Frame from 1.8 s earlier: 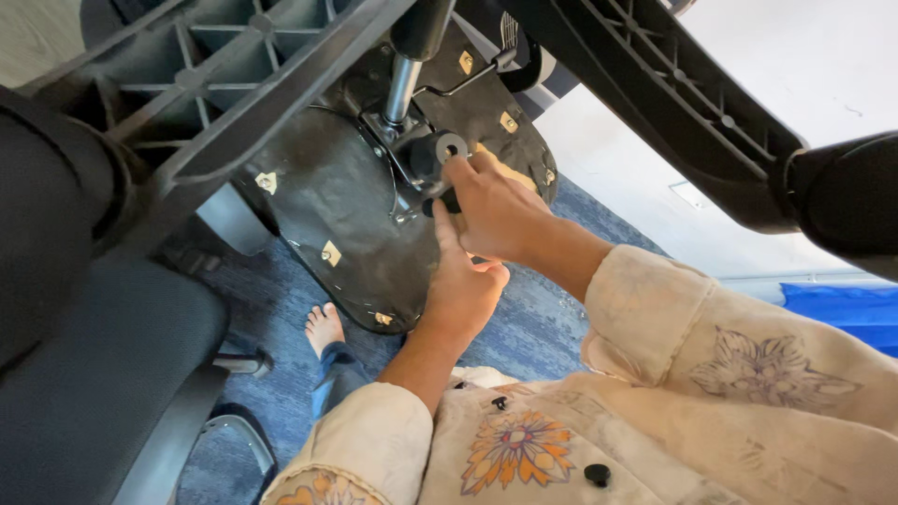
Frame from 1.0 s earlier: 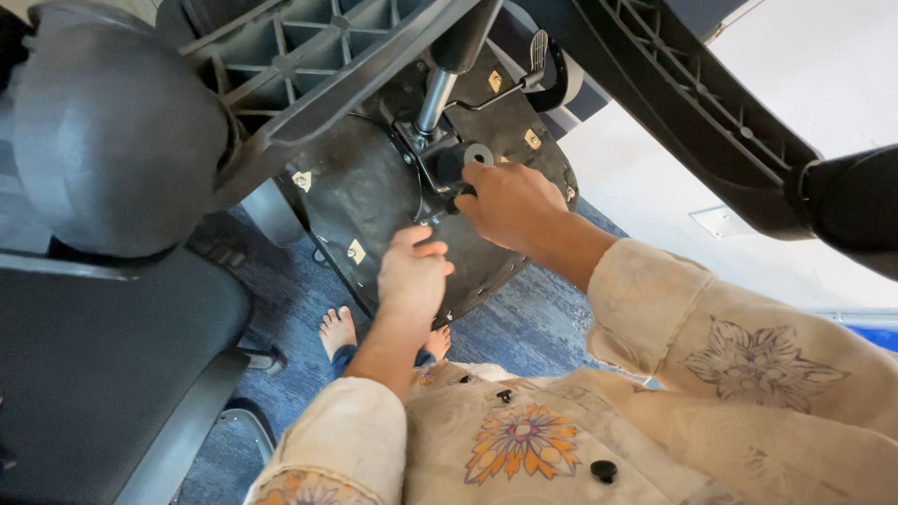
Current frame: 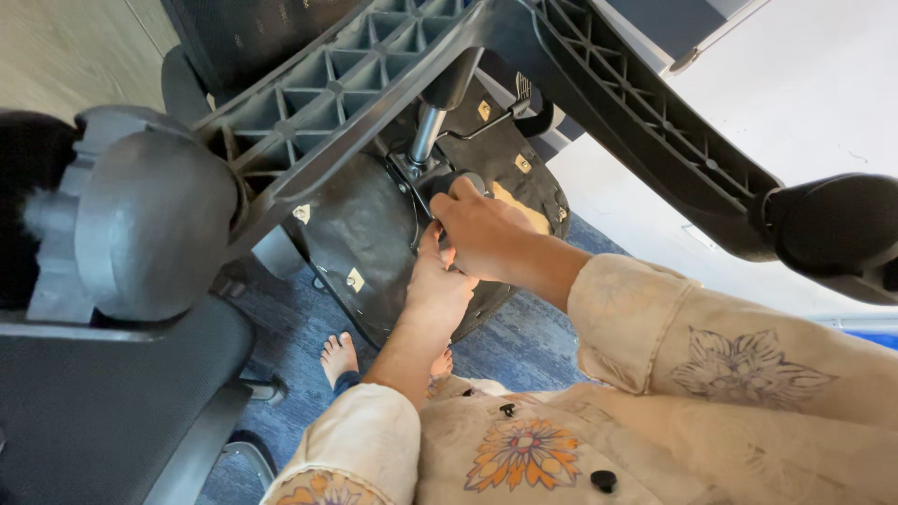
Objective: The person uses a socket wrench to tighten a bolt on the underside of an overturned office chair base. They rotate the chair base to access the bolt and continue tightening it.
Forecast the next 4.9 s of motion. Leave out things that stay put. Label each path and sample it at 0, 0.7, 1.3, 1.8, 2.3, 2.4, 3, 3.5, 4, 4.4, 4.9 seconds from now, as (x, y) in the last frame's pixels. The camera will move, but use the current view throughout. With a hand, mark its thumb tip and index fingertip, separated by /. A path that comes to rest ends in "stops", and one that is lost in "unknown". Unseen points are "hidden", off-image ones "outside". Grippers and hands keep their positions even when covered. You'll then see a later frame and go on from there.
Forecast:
black-handled screwdriver: (441, 236) (523, 223) (551, 210) (551, 210) (539, 204) (540, 199) (512, 182) (513, 190) (500, 196) (505, 197) (511, 202)
left hand: (483, 269)/(439, 222) (520, 262)/(507, 209) (540, 257)/(538, 190) (545, 258)/(539, 192) (534, 254)/(527, 187) (539, 244)/(523, 180) (533, 213)/(515, 187) (526, 217)/(507, 187) (527, 225)/(501, 192) (531, 223)/(500, 189) (532, 217)/(502, 184)
right hand: (454, 259)/(441, 221) (534, 233)/(541, 208) (565, 223)/(572, 198) (566, 224)/(568, 202) (558, 220)/(559, 188) (559, 216)/(552, 183) (515, 190)/(523, 188) (510, 192)/(516, 177) (518, 202)/(516, 185) (523, 195)/(514, 181) (533, 201)/(514, 179)

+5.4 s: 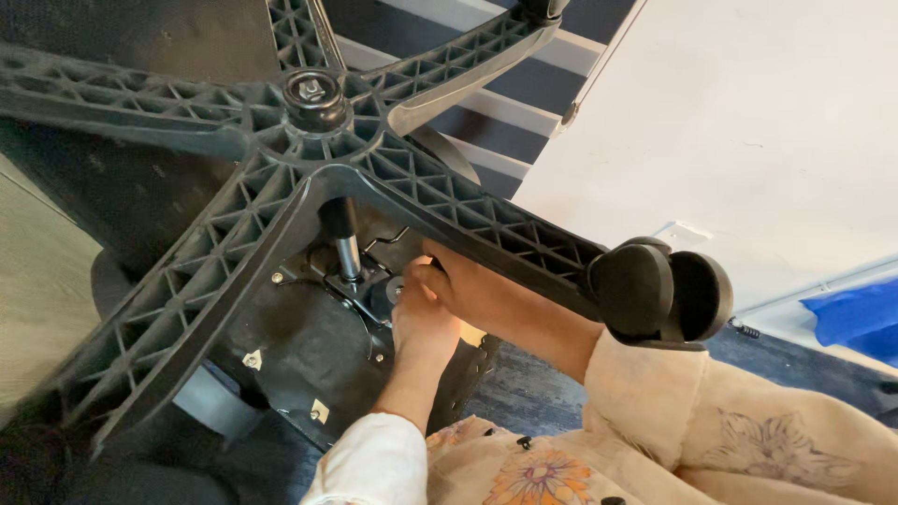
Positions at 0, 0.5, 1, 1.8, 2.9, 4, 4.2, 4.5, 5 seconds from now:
left hand: (458, 278)/(428, 254) (457, 280)/(421, 255) (457, 285)/(421, 258) (477, 305)/(412, 253) (465, 320)/(408, 261) (444, 278)/(424, 251) (440, 269)/(429, 253) stops
right hand: (425, 279)/(412, 267) (431, 282)/(423, 271) (428, 293)/(414, 283) (429, 291)/(420, 271) (438, 296)/(430, 275) (425, 275)/(426, 265) (429, 279)/(414, 260) (425, 281)/(410, 264) (421, 275)/(413, 255)

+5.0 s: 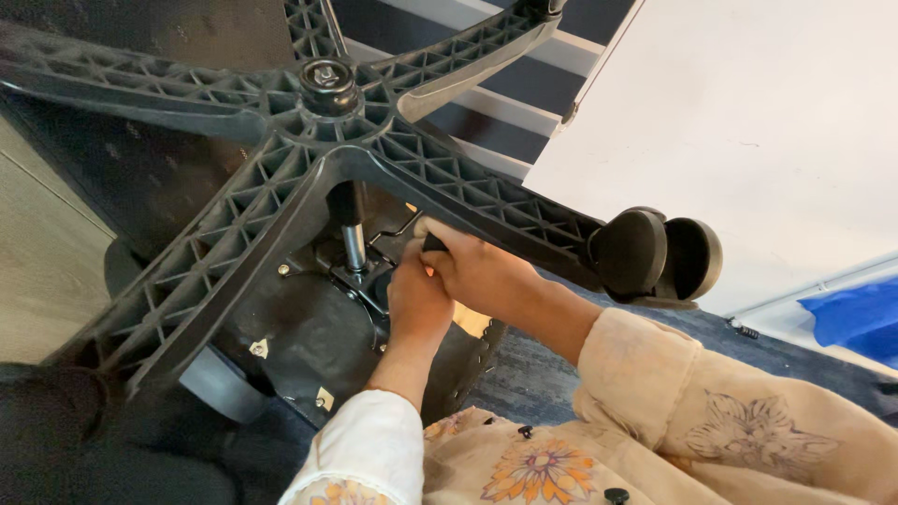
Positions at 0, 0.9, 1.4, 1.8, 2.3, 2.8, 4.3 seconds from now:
black-handled screwdriver: (431, 244) (434, 241) (438, 242) (432, 240) (433, 241) (475, 260) (528, 50)
left hand: (442, 254)/(433, 241) (444, 256)/(432, 241) (440, 254)/(436, 245) (439, 252)/(432, 237) (433, 253)/(429, 240) (474, 230)/(464, 211) (469, 189)/(373, 173)
right hand: (428, 259)/(420, 239) (417, 251)/(425, 229) (433, 249)/(425, 217) (428, 254)/(423, 213) (426, 257)/(430, 241) (484, 243)/(491, 233) outside

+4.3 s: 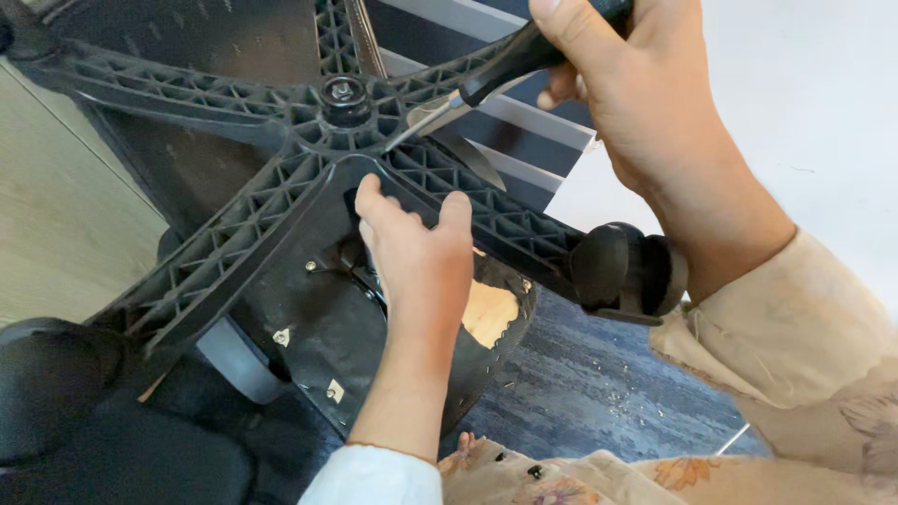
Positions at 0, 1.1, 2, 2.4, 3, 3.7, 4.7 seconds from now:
black-handled screwdriver: (498, 73) (479, 69) (492, 64) (500, 70) (510, 54) (492, 69) (570, 13)
black five-leg wheeled chair base: (345, 115) (363, 112) (354, 119) (353, 123) (356, 123) (351, 123) (371, 123)
left hand: (456, 199)/(372, 178) (428, 149)/(415, 135) (430, 148)/(411, 139) (430, 151)/(413, 139) (430, 151)/(421, 145) (428, 150)/(412, 145) (409, 126)/(412, 114)
right hand: outside (486, 75)/(483, 38) (492, 84)/(487, 26) (497, 91)/(492, 32) (487, 75)/(511, 20) (502, 82)/(491, 33) outside

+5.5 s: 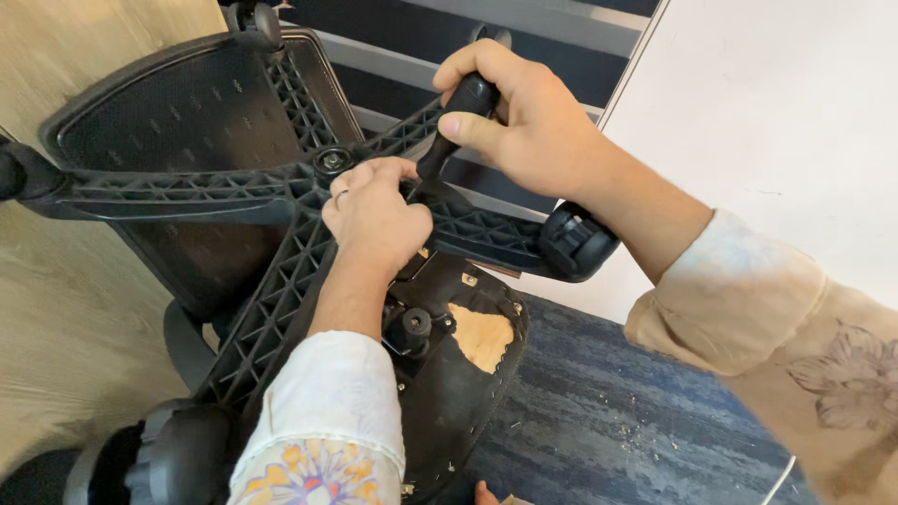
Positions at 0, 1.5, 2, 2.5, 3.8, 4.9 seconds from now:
black-handled screwdriver: (449, 136) (430, 167) (427, 145) (422, 148) (428, 154) (424, 155)
left hand: (411, 211)/(412, 168) (416, 208)/(409, 187) (413, 197)/(401, 185) stops
right hand: (444, 130)/(443, 94) (444, 180)/(418, 153) (434, 148)/(413, 114) (396, 139)/(404, 111) (423, 163)/(425, 122) (409, 149)/(417, 112)

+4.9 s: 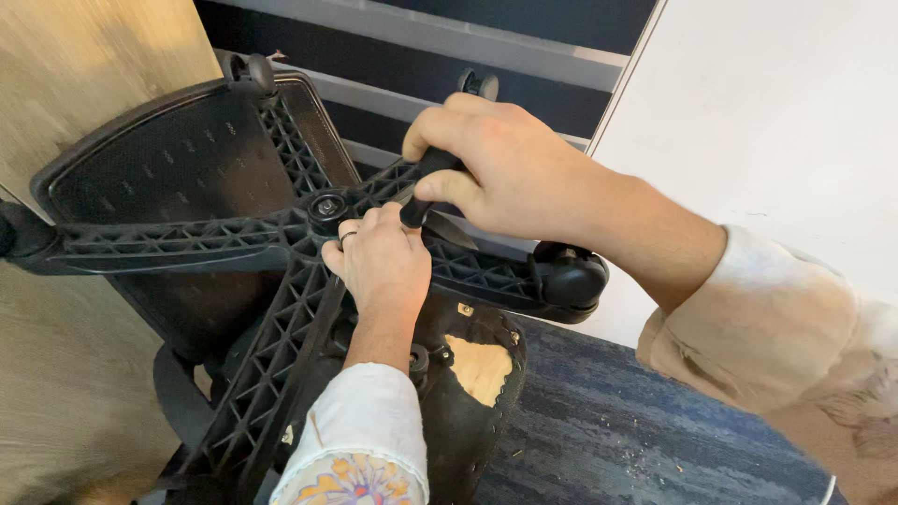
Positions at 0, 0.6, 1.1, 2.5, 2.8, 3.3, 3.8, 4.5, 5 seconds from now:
right hand: (409, 188)/(417, 150) (406, 190)/(411, 163) (409, 171)/(428, 153) (428, 205)/(424, 165) (415, 187)/(433, 157) (422, 193)/(424, 158) (405, 180)/(441, 158) (411, 191)/(404, 155) (397, 153)/(427, 142)

